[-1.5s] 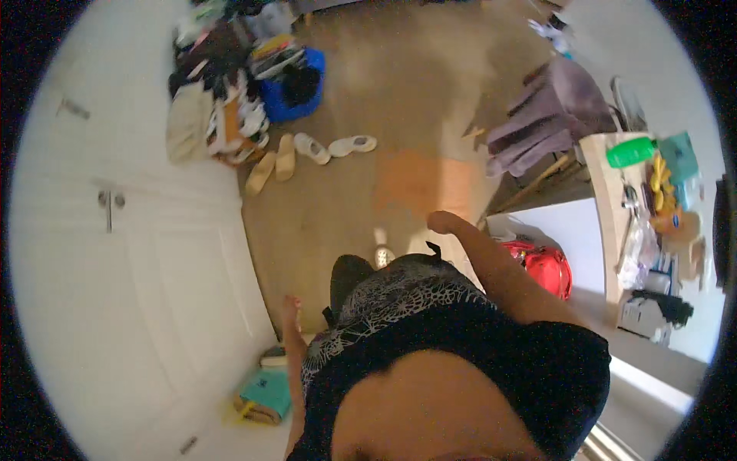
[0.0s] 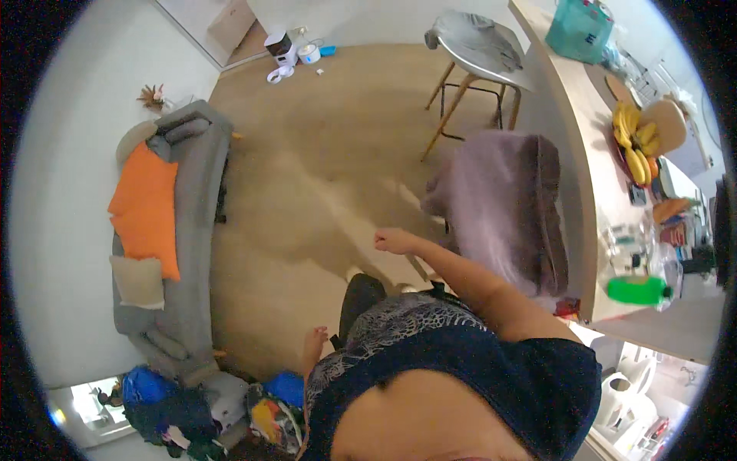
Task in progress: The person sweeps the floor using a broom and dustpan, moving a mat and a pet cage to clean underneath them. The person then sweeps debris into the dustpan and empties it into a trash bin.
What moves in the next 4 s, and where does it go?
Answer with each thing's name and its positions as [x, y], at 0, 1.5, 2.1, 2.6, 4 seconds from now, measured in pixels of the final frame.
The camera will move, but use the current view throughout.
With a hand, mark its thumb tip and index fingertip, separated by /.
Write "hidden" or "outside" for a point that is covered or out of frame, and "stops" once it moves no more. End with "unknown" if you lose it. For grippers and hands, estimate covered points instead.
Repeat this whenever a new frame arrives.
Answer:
black wire pet cage: hidden [622, 104] [622, 104] [622, 104] [644, 69]
left hand: [326, 331]/[328, 329] [362, 25]/[360, 29] [497, 3]/[497, 7] [515, 14]/[511, 16] [617, 61]/[614, 55]
right hand: [377, 247]/[379, 246] outside [506, 14]/[504, 19] [561, 38]/[561, 41] [655, 101]/[657, 104]

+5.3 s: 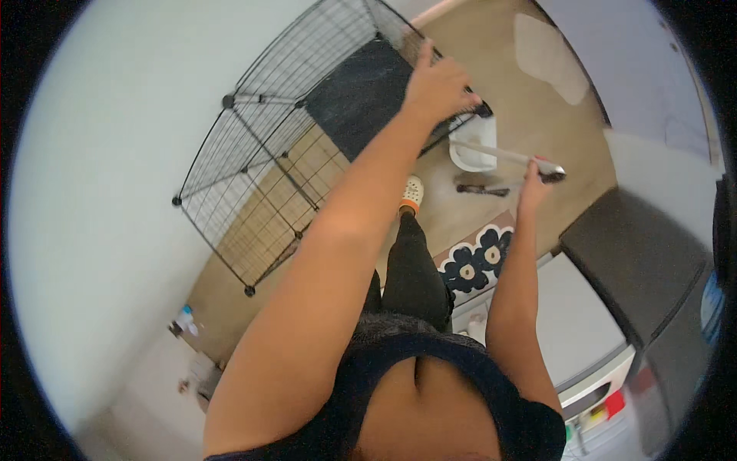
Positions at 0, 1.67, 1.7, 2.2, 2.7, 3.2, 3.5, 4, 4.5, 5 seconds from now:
black wire pet cage: [311, 133] [231, 191] [232, 191] [238, 173] stops
broom with white handle and black head: [516, 184] [543, 192] [545, 192] [530, 172] [488, 148] [510, 167] [526, 171] [564, 162] [591, 161] [594, 173]
white long-handled dustpan: [473, 145] [499, 153] [500, 153] [508, 140] [449, 110] [396, 120] [401, 128] stops
beige fluffy mat: [550, 58] [550, 58] [550, 58] [550, 58] [550, 58] [550, 58] [550, 58] [550, 58] [550, 58] [568, 73]
left hand: [476, 99]/[463, 81] [251, 182]/[246, 179] [250, 182]/[245, 179] [450, 164]/[458, 141] [457, 131]/[458, 123] [372, 138]/[365, 130] [373, 143]/[370, 146] [524, 44]/[521, 47] [564, 43]/[557, 38] [558, 54]/[548, 47]
right hand: [533, 161]/[536, 159] [563, 198]/[570, 193] [564, 198]/[572, 192] [556, 174]/[563, 167] [539, 148]/[544, 140] [571, 164]/[561, 163] [573, 176]/[570, 168] [603, 166]/[603, 168] [627, 135]/[625, 140] [620, 157]/[616, 166]

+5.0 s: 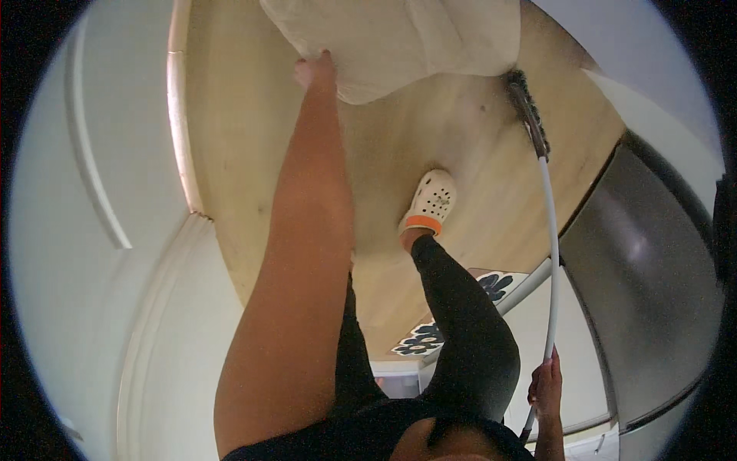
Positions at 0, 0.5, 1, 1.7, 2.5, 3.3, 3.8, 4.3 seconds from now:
broom with white handle and black head: [553, 236] [575, 290] [590, 165] [367, 370] [548, 102] [320, 370] [421, 260] [447, 179]
beige fluffy mat: [391, 40] [377, 101] [281, 447] [321, 450] [292, 416] [296, 429] [279, 426] [279, 422]
left hand: [329, 53]/[303, 61] [234, 220]/[240, 201] [262, 458]/[261, 430] outside/[306, 450] outside/[307, 455] [296, 459]/[296, 446] [288, 460]/[289, 448] outside/[290, 451]
right hand: [546, 360]/[550, 346] [561, 374]/[575, 352] [574, 204]/[586, 187] [397, 391]/[394, 379] [516, 136]/[528, 135] [374, 404]/[372, 382] [460, 321]/[463, 305] [478, 253]/[478, 219]

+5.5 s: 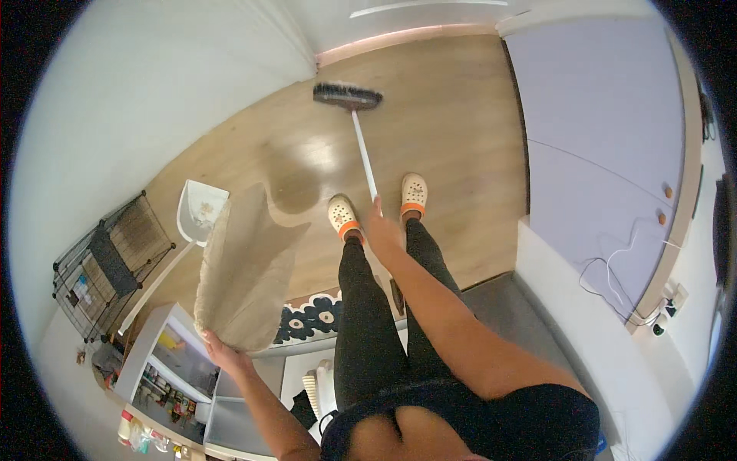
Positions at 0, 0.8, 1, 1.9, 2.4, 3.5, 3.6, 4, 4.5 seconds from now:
broom with white handle and black head: [368, 173] [376, 156] [358, 153] [295, 266] [421, 199] [466, 283] [447, 302] [505, 289] [369, 311]
beige fluffy mat: [244, 274] [228, 300] [230, 295] [206, 284] [259, 238] [521, 236] [528, 247] [543, 266] [553, 262]
left hand: [205, 331]/[208, 320] [201, 345]/[204, 336] [199, 341]/[203, 331] [172, 329]/[172, 318] [205, 274]/[202, 255] [545, 235]/[532, 218] [555, 244]/[544, 228] [577, 260]/[569, 243] [582, 258]/[574, 246]
right hand: [375, 222]/[382, 198] [398, 193]/[400, 177] [365, 185]/[369, 170] [314, 294]/[314, 280] [412, 236]/[418, 224] [428, 329]/[443, 319] [411, 348]/[423, 337] [480, 302]/[485, 297] [338, 331]/[341, 328]

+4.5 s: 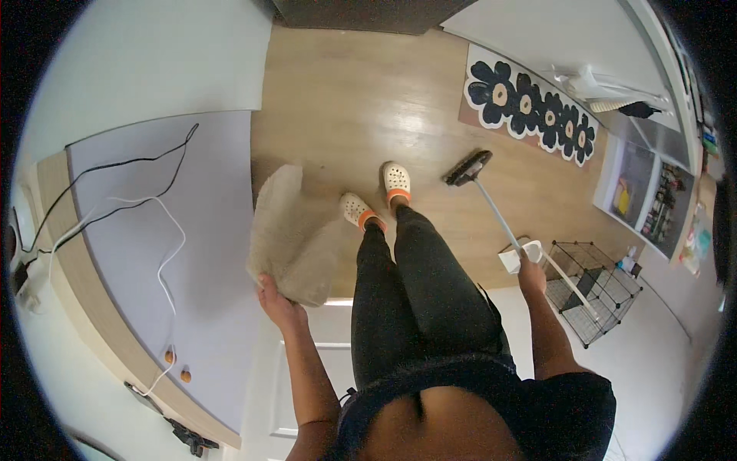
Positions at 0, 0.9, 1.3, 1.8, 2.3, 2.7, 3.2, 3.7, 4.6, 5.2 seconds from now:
broom with white handle and black head: [497, 214] [421, 100] [481, 151] [448, 155] [441, 127] [474, 217] [348, 100] [409, 103] [453, 142] [472, 241]
beige fluffy mat: [295, 240] [311, 189] [316, 166] [297, 154] [266, 131] [253, 132] [249, 179] [263, 184] [295, 157] [363, 140]
left hand: [264, 276]/[266, 263] [277, 211]/[277, 206] [292, 173]/[290, 167] [265, 156]/[266, 150] [234, 130]/[233, 129] [209, 135]/[216, 131] [202, 193]/[207, 188] [227, 200]/[227, 193] [253, 169]/[250, 156] [426, 166]/[424, 140]
right hand: [522, 265]/[521, 249] [469, 146]/[459, 129] [502, 218]/[503, 207] [448, 224]/[453, 207] [451, 187]/[454, 172] [476, 266]/[478, 259] [385, 146]/[377, 125] [452, 148]/[442, 130] [454, 203]/[457, 190] [473, 288]/[472, 285]

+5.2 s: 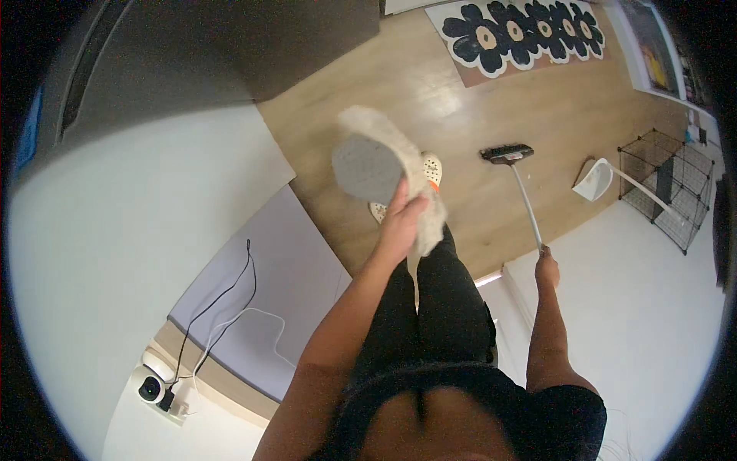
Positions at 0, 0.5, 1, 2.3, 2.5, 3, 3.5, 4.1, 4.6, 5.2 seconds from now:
broom with white handle and black head: [527, 205] [512, 206] [507, 208] [526, 199] [534, 193] [492, 85] [506, 113] [552, 129] [534, 73] [585, 113]
beige fluffy mat: [386, 167] [381, 115] [355, 93] stops
left hand: [424, 197]/[416, 169] [310, 169]/[303, 151] [297, 218]/[293, 211] [295, 126]/[294, 115] [287, 148]/[287, 139] [320, 145]/[322, 139] [418, 80]/[417, 80] unknown
right hand: [544, 252]/[544, 248] [524, 253]/[526, 248] [510, 252]/[514, 240] [526, 243]/[524, 240] [535, 236]/[534, 229] [507, 148]/[509, 135] [528, 181]/[526, 166] [573, 185]/[571, 177] [547, 96]/[542, 90] [611, 159]/[602, 139]

